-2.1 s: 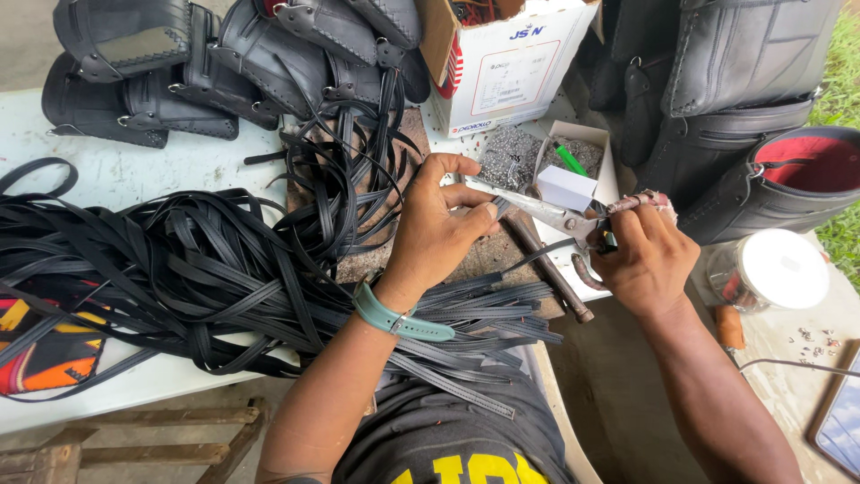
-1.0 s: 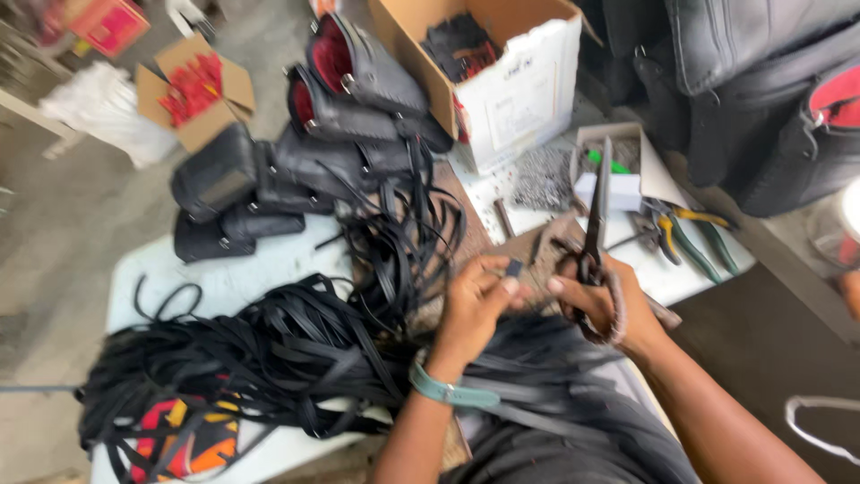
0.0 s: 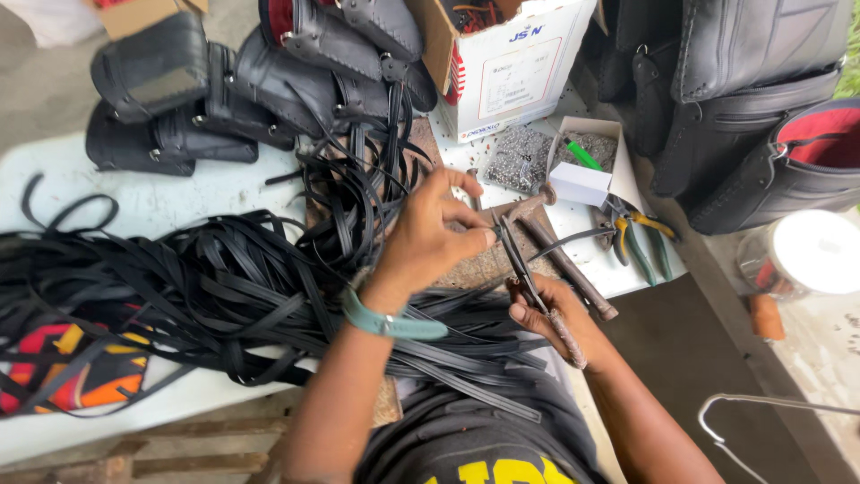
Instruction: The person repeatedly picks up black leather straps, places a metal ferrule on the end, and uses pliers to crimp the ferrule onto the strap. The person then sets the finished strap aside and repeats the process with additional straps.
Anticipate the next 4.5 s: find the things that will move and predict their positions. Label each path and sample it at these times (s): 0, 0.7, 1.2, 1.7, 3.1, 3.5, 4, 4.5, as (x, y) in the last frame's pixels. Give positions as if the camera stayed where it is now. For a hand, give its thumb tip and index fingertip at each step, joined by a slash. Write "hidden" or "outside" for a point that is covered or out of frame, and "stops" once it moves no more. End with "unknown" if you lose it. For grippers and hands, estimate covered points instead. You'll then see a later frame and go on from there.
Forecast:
large metal scissors with wrapped handles: (527, 282) (541, 276) (543, 279) (566, 273) (543, 265) (544, 263) (548, 260) (551, 262)
black leather strap: (493, 231) (512, 211) (507, 215) (317, 201) hidden hidden hidden hidden
left hand: (491, 233)/(480, 195) (509, 221)/(492, 185) (506, 225)/(491, 190) (323, 63)/(316, 45) (522, 210)/(525, 190) (519, 197)/(522, 179) (527, 206)/(525, 187) (530, 213)/(533, 194)
right hand: (507, 308)/(521, 309) (522, 303)/(521, 303) (519, 303)/(524, 307) (540, 287)/(550, 310) (503, 282)/(519, 295) (518, 280)/(521, 287) (522, 278)/(528, 287) (523, 283)/(530, 299)

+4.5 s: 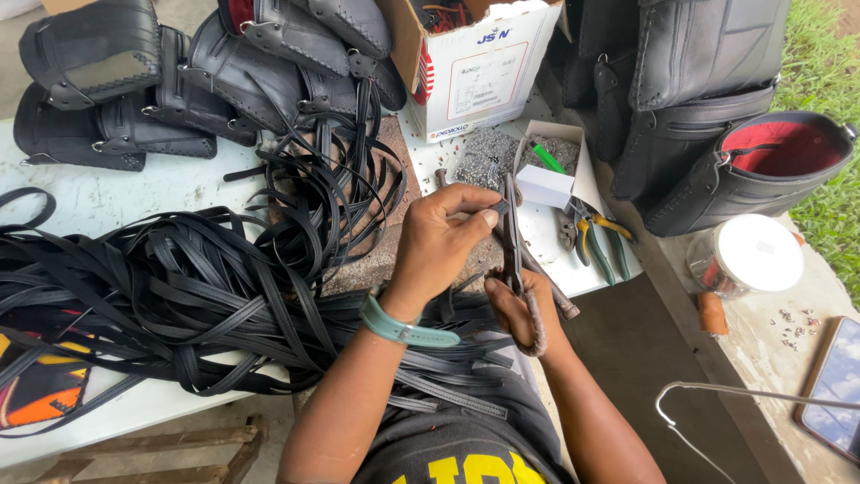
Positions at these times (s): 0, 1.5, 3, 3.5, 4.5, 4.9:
large metal scissors with wrapped handles: (516, 263) (554, 241) (544, 265) (574, 256) (606, 200) (633, 204)
black leather strap: (497, 208) (483, 221) hidden hidden hidden hidden
black leather strap: hidden hidden (428, 307) (424, 249) (512, 189) (491, 226)
left hand: (496, 215)/(499, 197) (480, 229)/(467, 186) (409, 319)/(414, 310) (415, 259)/(417, 244) (493, 207)/(491, 225) (494, 234)/(496, 226)
right hand: (489, 284)/(496, 300) (567, 254)/(588, 239) (504, 275)/(503, 278) (529, 267)/(529, 273) (537, 224)/(543, 224) (554, 213)/(559, 232)

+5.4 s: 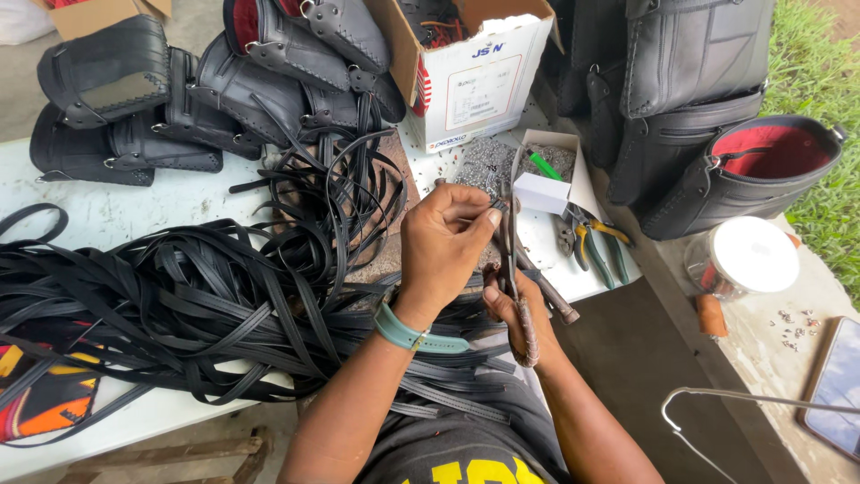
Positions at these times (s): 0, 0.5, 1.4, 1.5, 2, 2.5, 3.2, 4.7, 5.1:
large metal scissors with wrapped handles: (511, 272) (513, 273) (525, 295) (527, 292) (532, 286) (537, 283) (545, 227) (524, 278) (523, 282)
black leather strap: (497, 207) (496, 213) (485, 234) (484, 234) (415, 276) hidden hidden hidden hidden
black leather strap: hidden hidden hidden hidden hidden (471, 282) (495, 239) (477, 242) (479, 239)
left hand: (495, 214)/(485, 203) (496, 217)/(484, 202) (480, 237)/(473, 184) (479, 238)/(477, 184) (442, 178)/(450, 154) (457, 265)/(458, 265) (478, 259)/(476, 241) (477, 238)/(463, 190) (479, 232)/(461, 195)
right hand: (485, 290)/(492, 296) (485, 290)/(489, 304) (505, 319)/(514, 317) (509, 318)/(524, 318) (510, 306)/(516, 321) (511, 297)/(517, 311) (482, 252)/(514, 250) (513, 311)/(529, 308) (503, 310)/(511, 314)

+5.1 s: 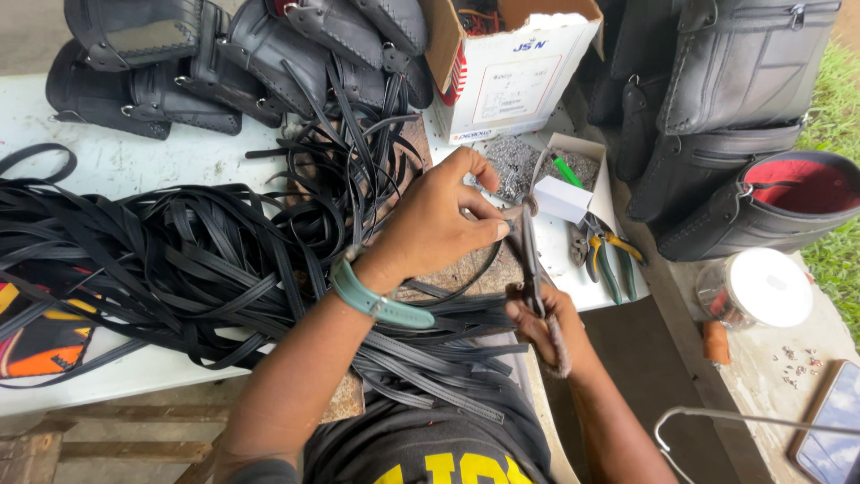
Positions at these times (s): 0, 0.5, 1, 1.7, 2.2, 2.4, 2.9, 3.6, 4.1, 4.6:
large metal scissors with wrapped handles: (532, 285) (526, 287) (566, 260) (565, 252) (588, 283) (577, 276) (518, 290) (509, 293) (514, 301) (510, 300)
black leather strap: (501, 235) (500, 230) (494, 219) (495, 228) (335, 209) hidden hidden hidden hidden hidden
left hand: (502, 228)/(490, 189) (498, 227)/(480, 197) (482, 222)/(475, 188) (487, 235)/(478, 195) (354, 42)/(352, 16) (508, 259)/(492, 244) (492, 240)/(500, 225) (495, 240)/(490, 227) (488, 241)/(479, 222) (491, 239)/(480, 224)
right hand: (509, 311)/(516, 315) (503, 308)/(517, 316) (568, 277)/(598, 260) (588, 268)/(603, 251) (561, 285)/(581, 300) (542, 284)/(554, 294) (498, 309)/(498, 313) (485, 312)/(490, 318) (493, 324)/(492, 318) (487, 318)/(497, 327)

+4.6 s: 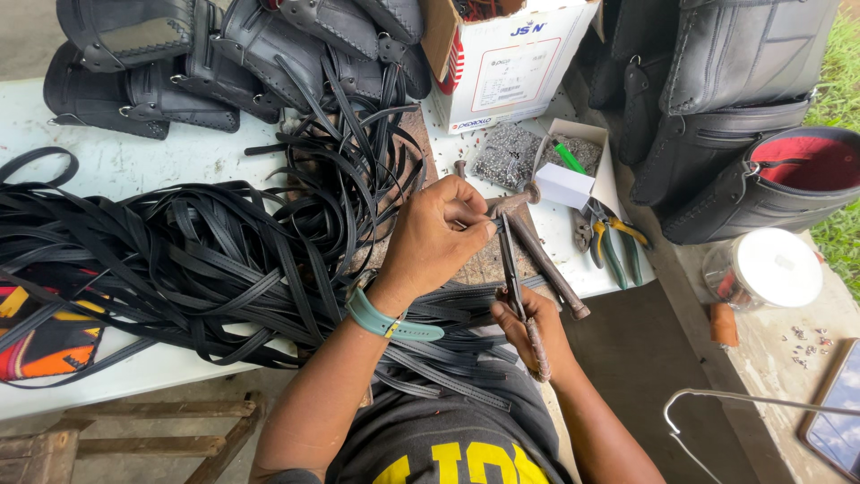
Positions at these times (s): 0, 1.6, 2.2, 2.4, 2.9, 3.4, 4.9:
large metal scissors with wrapped handles: (513, 289) (571, 253) (557, 239) (566, 245) (558, 282) (527, 252) (537, 267)
black leather strap: (494, 223) (501, 226) (476, 210) (474, 198) hidden hidden hidden
black leather strap: hidden hidden hidden hidden hidden (453, 246) (497, 213)
left hand: (492, 228)/(480, 213) (492, 233)/(485, 196) (474, 219)/(460, 182) (470, 208)/(455, 175) (431, 265)/(441, 262) (430, 252)/(426, 250) (493, 220)/(488, 212)
right hand: (491, 308)/(502, 316) (524, 264)/(549, 272) (579, 255)/(596, 238) (577, 265)/(597, 243) (529, 289)/(537, 296) (491, 268)/(501, 264) (517, 284)/(510, 293)

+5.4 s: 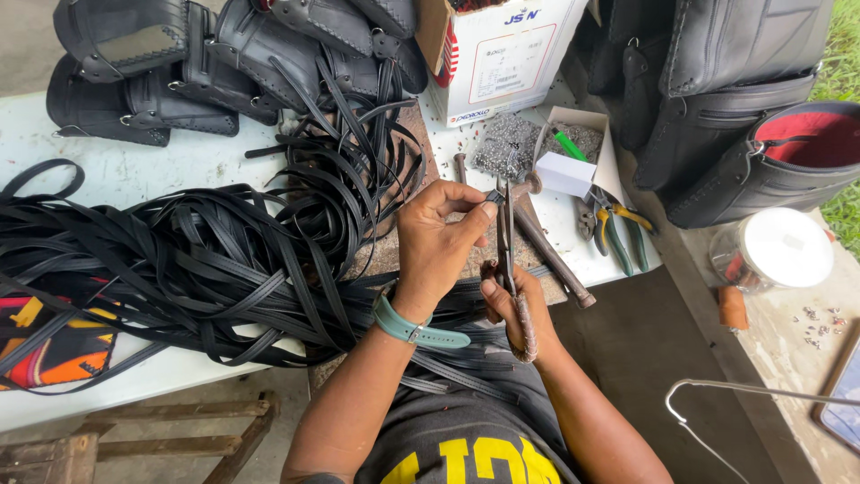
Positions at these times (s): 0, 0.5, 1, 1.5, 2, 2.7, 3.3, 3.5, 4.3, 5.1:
large metal scissors with wrapped handles: (508, 269) (523, 284) (528, 280) (529, 280) (530, 278) (576, 264) (546, 265) (543, 265) (515, 277) (529, 281)
black leather strap: (493, 198) (492, 221) (494, 227) (499, 210) (498, 210) hidden hidden hidden hidden hidden
left hand: (491, 207)/(482, 203) (484, 224)/(476, 197) (486, 224)/(482, 194) (494, 218)/(481, 187) (493, 216)/(480, 192) (446, 261)/(455, 252) (468, 232)/(467, 229) (473, 221)/(469, 214) (498, 217)/(494, 207) (495, 221)/(484, 187)
right hand: (482, 281)/(490, 291) (503, 312)/(517, 311) (510, 305)/(512, 310) (510, 301)/(510, 296) (512, 301)/(516, 304) (548, 272)/(549, 289) (521, 280)/(524, 298) (519, 281)/(515, 290) (491, 296)/(499, 312) (507, 306)/(514, 313)

